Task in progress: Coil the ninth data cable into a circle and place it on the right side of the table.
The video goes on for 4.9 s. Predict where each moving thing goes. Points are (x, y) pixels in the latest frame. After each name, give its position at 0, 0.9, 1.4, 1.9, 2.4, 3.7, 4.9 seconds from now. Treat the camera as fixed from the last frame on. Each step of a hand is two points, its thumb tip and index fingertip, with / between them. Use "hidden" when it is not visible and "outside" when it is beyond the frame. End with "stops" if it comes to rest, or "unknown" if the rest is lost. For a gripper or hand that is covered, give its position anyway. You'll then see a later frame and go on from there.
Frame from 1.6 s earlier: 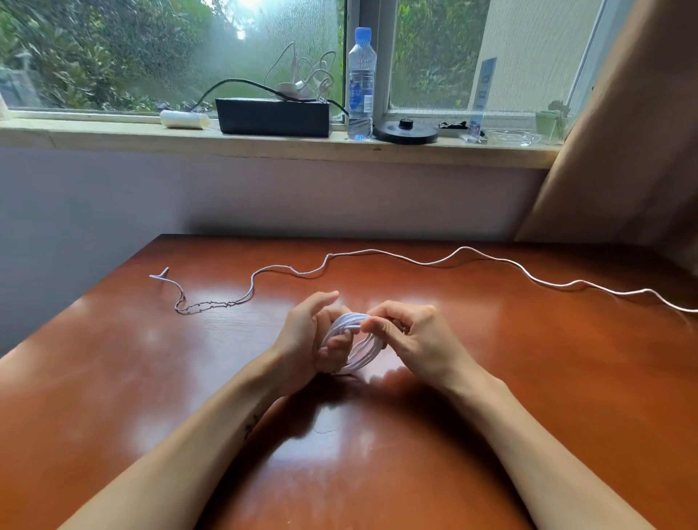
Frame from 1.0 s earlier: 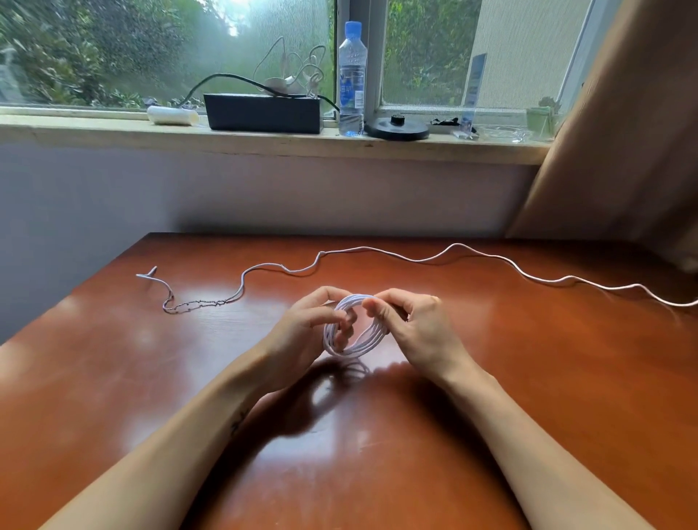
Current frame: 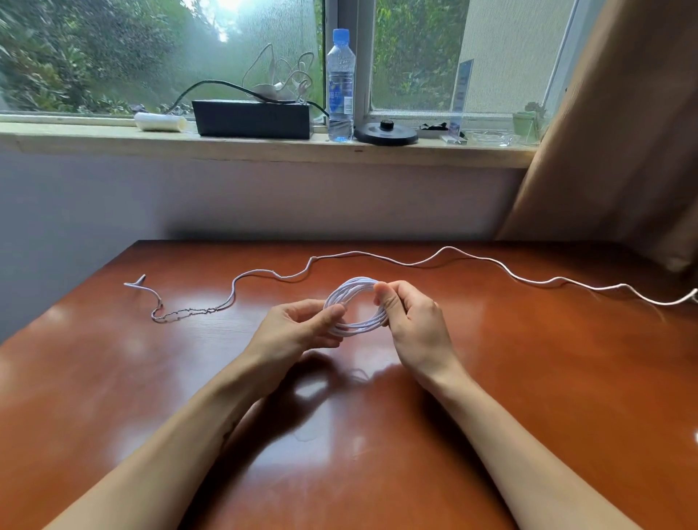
white data cable: (357, 307) (358, 326) (350, 326) (321, 301) (313, 313) (363, 347) (345, 293)
left hand: (341, 309)/(346, 319) (338, 317)/(345, 321) (333, 316)/(338, 319) (306, 294)/(311, 301) (297, 307)/(303, 319) (336, 335)/(354, 339) (327, 315)/(338, 313)
right hand: (381, 284)/(378, 308) (395, 285)/(397, 287) (405, 278)/(401, 280) (359, 336)/(364, 339) (330, 345)/(330, 345) (384, 292)/(380, 309) (361, 317)/(373, 327)

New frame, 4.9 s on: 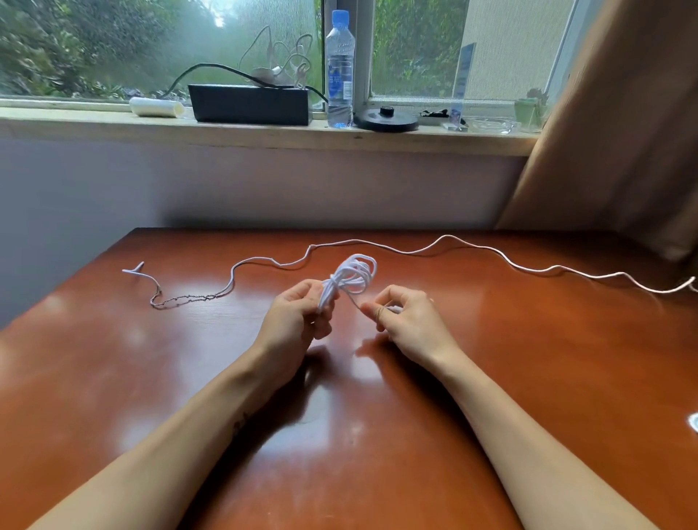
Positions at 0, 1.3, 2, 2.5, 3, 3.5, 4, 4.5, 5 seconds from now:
white data cable: (344, 280) (352, 315) (371, 322) (364, 321) (363, 328) stops
left hand: (326, 301)/(337, 299) (338, 303)/(331, 317) (359, 309)/(356, 322) (341, 306)/(351, 314) (331, 318)/(349, 320) (342, 316)/(351, 325) (340, 313)/(350, 317) (341, 314)/(351, 318) (340, 316)/(355, 316)
right hand: (360, 304)/(371, 314) (365, 291)/(360, 293) (374, 284)/(369, 288) (368, 287)/(368, 279) (374, 305)/(370, 306) (377, 295)/(369, 302) (367, 301)/(362, 304) stops

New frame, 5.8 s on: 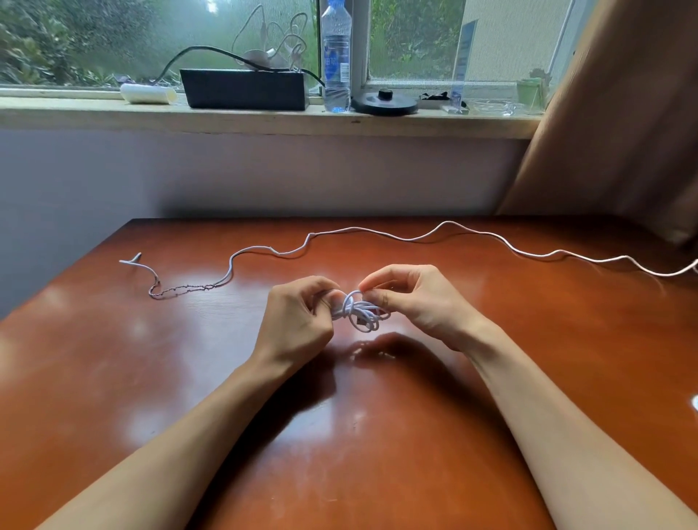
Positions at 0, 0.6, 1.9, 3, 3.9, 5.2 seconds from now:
white data cable: (354, 310) (345, 296) (332, 283) (343, 293) (451, 344) outside
left hand: (330, 296)/(342, 299) (322, 285)/(333, 296) (312, 276)/(322, 293) (320, 286)/(325, 300) (449, 365)/(433, 332) outside/(691, 403)
right hand: (367, 298)/(364, 292) (349, 324)/(346, 274) (361, 272)/(370, 271) (373, 308)/(363, 285) (493, 369)/(486, 338) outside

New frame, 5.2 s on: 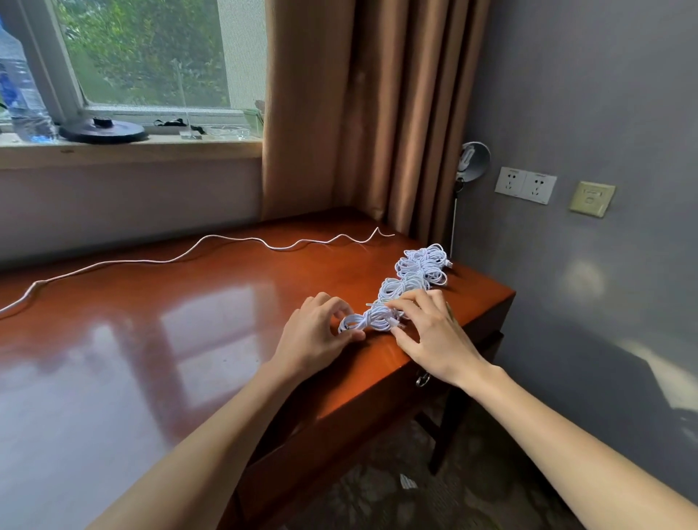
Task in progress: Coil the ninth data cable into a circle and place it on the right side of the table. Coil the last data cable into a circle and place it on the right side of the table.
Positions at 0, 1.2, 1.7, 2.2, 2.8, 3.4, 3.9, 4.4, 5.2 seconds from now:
white data cable with kinks: (136, 261) (136, 261) (136, 261) (136, 261) (164, 267) (155, 266) (133, 259) (133, 257) (142, 257)
left hand: (366, 334)/(353, 318) (337, 272)/(335, 260) (331, 255)/(332, 242) (325, 250)/(322, 244) (320, 251)/(317, 252) (304, 277)/(307, 280) (254, 310)/(240, 319) (164, 357)/(151, 364) (72, 319)/(77, 332)
right hand: (393, 326)/(388, 303) (382, 269)/(376, 250) (372, 248)/(366, 233) (379, 237)/(361, 226) (371, 235)/(364, 234) (340, 241)/(337, 240) (268, 286)/(257, 277) (185, 309)/(171, 306) (130, 300)/(127, 298)

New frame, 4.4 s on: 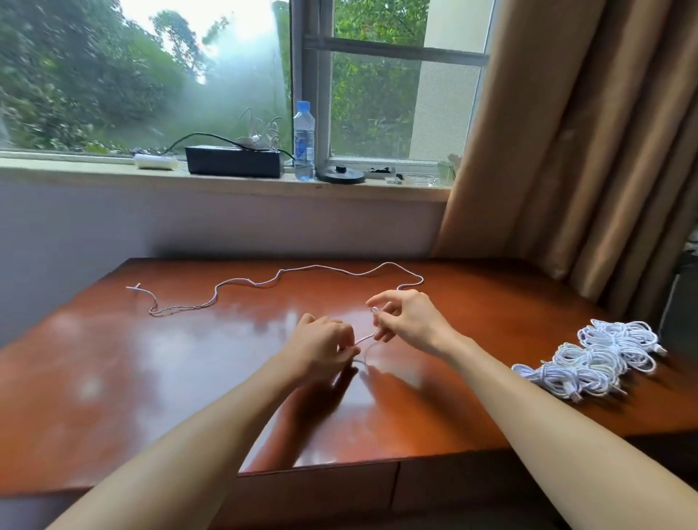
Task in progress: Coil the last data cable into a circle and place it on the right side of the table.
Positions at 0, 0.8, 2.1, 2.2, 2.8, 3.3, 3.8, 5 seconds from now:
white data cable with kinks: (327, 267) (327, 267) (329, 270) (329, 269) (329, 270) (330, 273) (328, 273) (331, 280)
left hand: (357, 345)/(346, 347) (307, 300)/(306, 309) (294, 288)/(293, 294) (293, 291)/(292, 295) (297, 282)/(306, 300) (266, 273)/(287, 273) (271, 276)/(295, 268) (307, 303)/(310, 306)
right hand: (380, 314)/(370, 309) (342, 297)/(339, 295) (324, 312)/(318, 303) (325, 309)/(321, 305) (333, 302)/(329, 303) (330, 307)/(325, 301) (311, 325)/(305, 327) (330, 293)/(324, 289)

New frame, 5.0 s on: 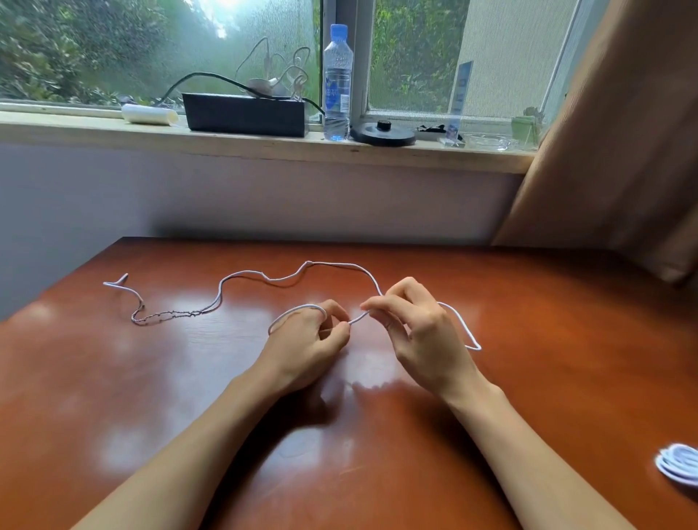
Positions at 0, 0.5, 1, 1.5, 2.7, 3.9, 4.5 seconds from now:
white data cable with kinks: (365, 271) (359, 267) (355, 266) (353, 266) (355, 275) (357, 286) (349, 293)
left hand: (344, 324)/(345, 322) (344, 305)/(330, 337) (343, 293)/(364, 343) (290, 276)/(325, 289) (305, 280)/(299, 248) (346, 316)/(343, 326) (341, 298)/(330, 341)
right hand: (377, 308)/(368, 302) (381, 299)/(377, 291) (378, 312)/(371, 296) (365, 327)/(377, 331) (351, 347)/(345, 343) (371, 304)/(381, 277) (398, 307)/(377, 281)

